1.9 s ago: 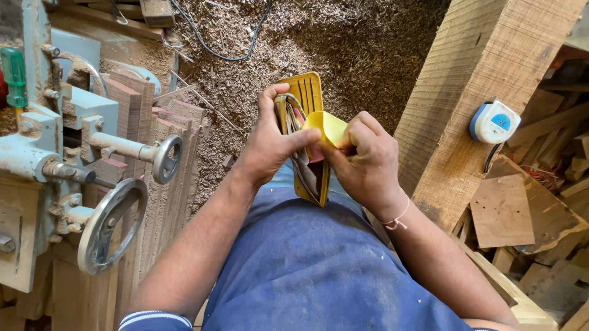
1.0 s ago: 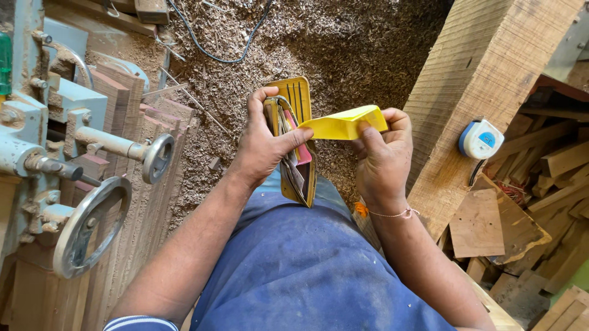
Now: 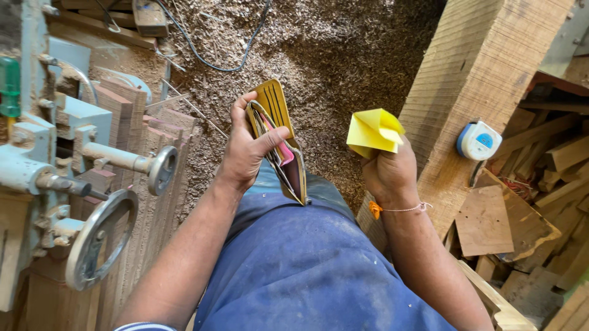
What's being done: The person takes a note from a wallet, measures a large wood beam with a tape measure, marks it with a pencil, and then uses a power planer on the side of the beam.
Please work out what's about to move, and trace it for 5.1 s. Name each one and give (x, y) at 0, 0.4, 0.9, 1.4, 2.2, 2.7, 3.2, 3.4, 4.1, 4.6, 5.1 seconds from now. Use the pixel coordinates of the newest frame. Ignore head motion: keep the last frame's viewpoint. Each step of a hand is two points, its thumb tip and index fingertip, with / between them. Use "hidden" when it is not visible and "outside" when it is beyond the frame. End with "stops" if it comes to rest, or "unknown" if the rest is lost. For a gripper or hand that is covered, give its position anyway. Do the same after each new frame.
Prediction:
yellow leather wallet: (280, 143) (258, 103) (264, 9) outside outside outside outside outside outside outside outside
yellow paper slip: (375, 132) (373, 122) (359, 103) outside outside outside outside outside outside outside outside
pink note with sketches: (284, 152) (262, 109) (265, 16) outside outside outside outside outside outside outside outside
left hand: (285, 131)/(255, 93) (245, 85)/(231, 39) outside outside outside outside outside outside outside outside outside
right hand: (382, 122)/(373, 115) (364, 116)/(354, 108) (363, 90)/(367, 89) outside outside unknown

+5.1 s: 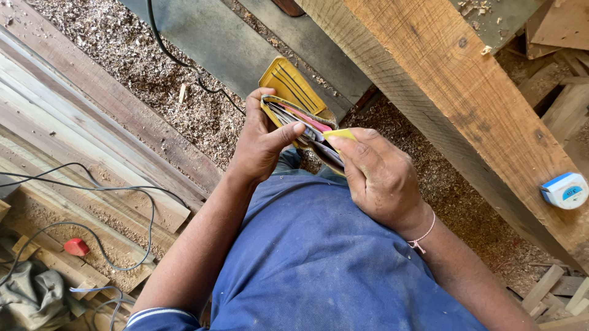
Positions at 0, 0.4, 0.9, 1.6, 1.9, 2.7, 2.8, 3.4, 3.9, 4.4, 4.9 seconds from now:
yellow leather wallet: (300, 116) (300, 122) (308, 125) (306, 124) (303, 127) (310, 127) (311, 127) (313, 124) (314, 124) stops
yellow paper slip: (339, 135) (337, 148) (348, 143) (340, 148) (338, 151) (341, 155) (340, 156) hidden hidden hidden hidden
pink note with sketches: (311, 121) (313, 127) (318, 131) (319, 130) (318, 131) (322, 135) (323, 134) (327, 134) (326, 132) (322, 133) (322, 135)
left hand: (299, 126)/(275, 90) (302, 132)/(277, 96) (298, 138)/(281, 95) (300, 136)/(281, 98) (299, 135)/(280, 102) (301, 145)/(290, 103) (303, 144)/(291, 102) (319, 139)/(300, 108) (316, 136)/(297, 105) (312, 145)/(299, 107) (311, 149)/(299, 106)
right hand: (338, 154)/(333, 136) (338, 157)/(339, 121) (356, 145)/(360, 129) (338, 147)/(343, 140) (339, 151)/(344, 145) (343, 153)/(349, 146) (343, 154)/(349, 147) (332, 161)/(327, 145) (330, 159)/(335, 150) (336, 146)/(346, 139) (334, 155)/(329, 147)

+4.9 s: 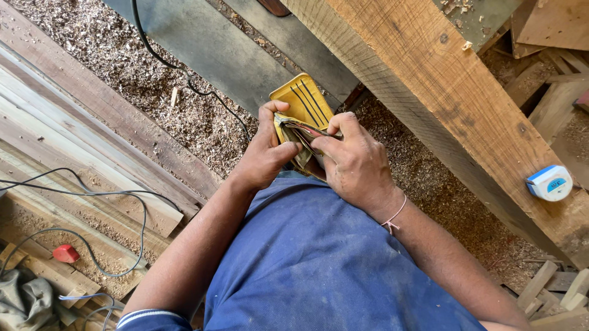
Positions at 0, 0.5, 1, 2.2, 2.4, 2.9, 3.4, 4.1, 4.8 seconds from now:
yellow leather wallet: (303, 124) (303, 121) (310, 120) (275, 97) (281, 95) (281, 81) stops
pink note with sketches: (310, 132) (317, 131) (324, 132) (362, 120) (361, 121) (363, 131) (350, 129) (346, 134) (337, 128)
left hand: (299, 146)/(287, 104) (303, 132)/(286, 104) (320, 135)/(296, 106) (263, 82)/(241, 48) (272, 83)/(254, 49) (346, 142)/(352, 126) (344, 147)/(326, 145) (330, 120)/(328, 129) (314, 99)/(319, 108)
right hand: (321, 152)/(315, 143) (328, 151)/(334, 146) (333, 149)/(342, 146) (370, 143)/(368, 128) (370, 142)/(366, 128) (386, 130)/(368, 132) (365, 133)/(360, 117) (369, 139)/(366, 129) (358, 150)/(352, 123)

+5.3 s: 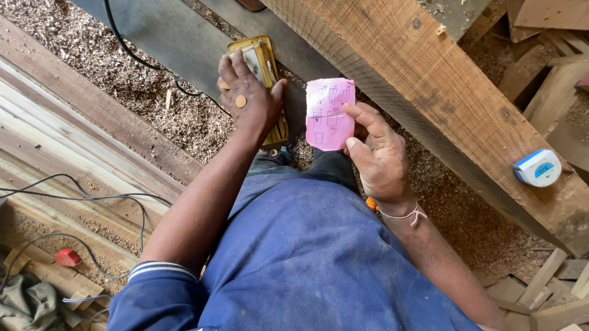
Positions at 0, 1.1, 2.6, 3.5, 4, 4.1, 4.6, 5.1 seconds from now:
yellow leather wallet: (262, 78) (262, 78) (260, 84) (261, 87) (260, 148) (269, 156) (276, 191) (318, 243)
pink note with sketches: (329, 114) (343, 117) (339, 116) (346, 127) (319, 130) (315, 132) (320, 160) (311, 165)
left hand: (284, 82)/(232, 50) (270, 85)/(225, 49) (267, 80)/(213, 46) (254, 78)/(260, 69) (182, 130)/(259, 103) (248, 145)/(279, 127) (274, 181)/(280, 169) (349, 236)/(298, 209)
right hand: (349, 142)/(344, 110) (361, 149)/(369, 102) (359, 148)/(362, 100) (361, 121)/(358, 101) (333, 120)/(320, 113) (328, 120)/(313, 115) (324, 153)/(314, 143) (315, 166)/(299, 164)

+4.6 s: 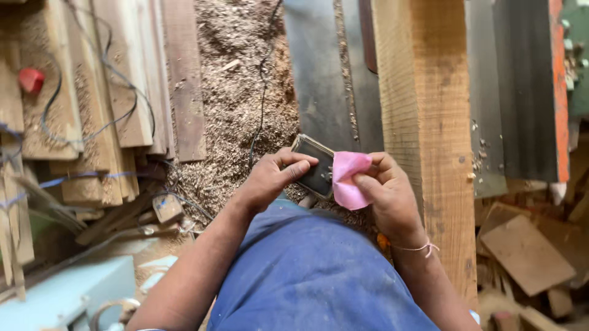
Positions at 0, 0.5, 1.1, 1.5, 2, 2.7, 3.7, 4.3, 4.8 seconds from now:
yellow leather wallet: (315, 166) (319, 214) (303, 205) (272, 190) (272, 200) (274, 188) (263, 187) (257, 195) (222, 224)
pink note with sketches: (351, 179) (349, 174) (343, 196) (340, 202) (334, 215) (330, 216) (298, 193) (258, 190) hidden
left hand: (306, 164)/(314, 162) (320, 250)/(307, 197) (294, 207)/(308, 190) (262, 188)/(274, 170) (254, 181)/(271, 181) (273, 179)/(266, 164) (269, 200)/(251, 164) (269, 196)/(260, 177) (205, 233)/(197, 212)
right hand: (358, 177)/(358, 165) (351, 177)/(341, 167) (354, 197)/(343, 178) (353, 200)/(341, 183) (347, 213)/(329, 190) (336, 208)/(326, 213) (302, 188)/(304, 185) (273, 201)/(270, 197) (243, 218)/(227, 200)

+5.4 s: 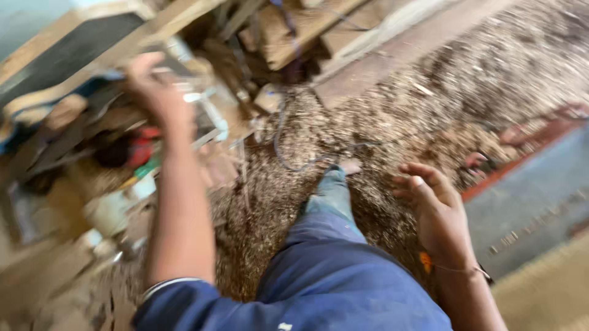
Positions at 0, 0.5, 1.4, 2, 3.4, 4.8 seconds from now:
blue and white tape measure: hidden hidden outside (489, 139) outside outside
left hand: (156, 49)/(144, 32) (468, 167)/(485, 166) outside (502, 151)/(510, 145) outside outside
right hand: (414, 174)/(404, 163) outside outside (490, 152)/(489, 160) outside outside

